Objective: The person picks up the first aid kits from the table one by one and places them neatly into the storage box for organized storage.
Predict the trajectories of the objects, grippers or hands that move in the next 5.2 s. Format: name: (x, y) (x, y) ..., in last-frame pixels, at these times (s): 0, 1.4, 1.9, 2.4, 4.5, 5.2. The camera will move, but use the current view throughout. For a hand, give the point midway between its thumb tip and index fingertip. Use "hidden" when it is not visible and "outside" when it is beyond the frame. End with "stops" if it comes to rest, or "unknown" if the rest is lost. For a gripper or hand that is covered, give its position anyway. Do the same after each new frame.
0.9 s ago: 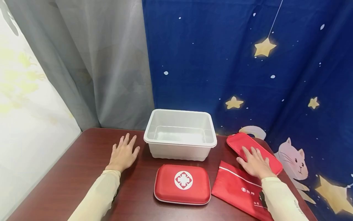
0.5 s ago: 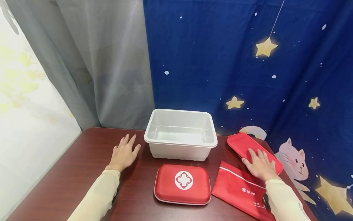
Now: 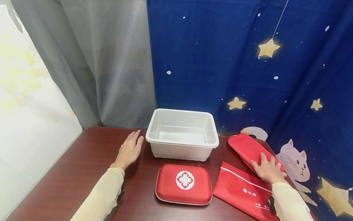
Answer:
plain red zippered pouch: (254, 153) (254, 154) hidden hidden (256, 151) (253, 138)
left hand: (137, 133) (147, 130) stops
right hand: (255, 158) (270, 170) unknown

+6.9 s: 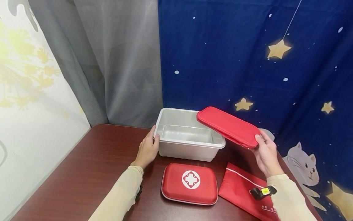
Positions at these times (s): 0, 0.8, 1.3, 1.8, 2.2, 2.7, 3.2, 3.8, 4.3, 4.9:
plain red zippered pouch: (228, 126) (212, 127) (203, 127) (196, 130) (193, 131) (192, 131) (195, 130) (188, 136) stops
right hand: (254, 131) (241, 127) (231, 125) (222, 124) (217, 123) (217, 124) (217, 124) (227, 126) (240, 136) (248, 149)

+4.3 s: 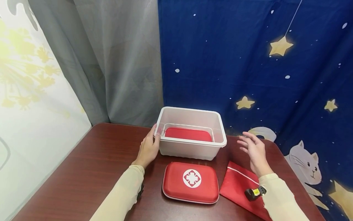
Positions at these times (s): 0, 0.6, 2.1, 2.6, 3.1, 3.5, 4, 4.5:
red pouch with white stripe and lettering: (253, 191) (253, 191) (253, 191) (253, 191) (253, 191) (249, 191) (247, 191) (245, 192)
right hand: (241, 135) (249, 148) (280, 172) (284, 179) (285, 188) (284, 188) (281, 188) (272, 186)

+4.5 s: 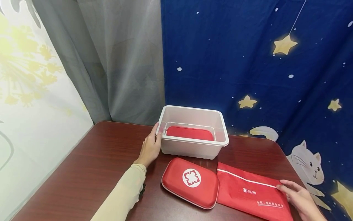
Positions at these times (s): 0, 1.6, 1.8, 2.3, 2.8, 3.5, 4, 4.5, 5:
red pouch with white stripe and lettering: (252, 192) (254, 189) (257, 187) (267, 175) (271, 164) (274, 148) (270, 141) (259, 136) (240, 132)
right hand: (274, 186) (274, 183) (277, 181) (292, 172) (300, 166) (306, 154) (300, 147) (288, 141) (267, 132)

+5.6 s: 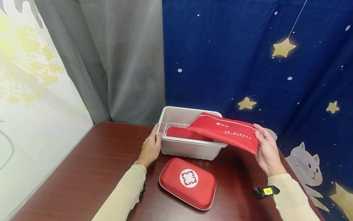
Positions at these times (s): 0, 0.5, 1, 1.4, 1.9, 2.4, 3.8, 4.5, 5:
red pouch with white stripe and lettering: (226, 131) (215, 129) (210, 131) (205, 129) (201, 128) (198, 128) (190, 134) stops
right hand: (252, 128) (242, 124) (237, 121) (233, 119) (228, 119) (224, 118) (232, 121) (239, 135) (233, 144)

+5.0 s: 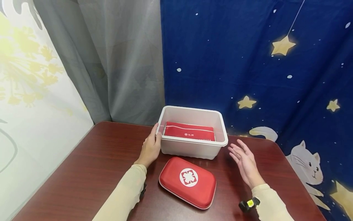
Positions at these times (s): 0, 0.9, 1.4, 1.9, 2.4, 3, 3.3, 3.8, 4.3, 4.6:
right hand: (233, 143) (222, 156) (217, 160) (209, 166) (204, 172) (201, 177) (201, 177) (200, 179) stops

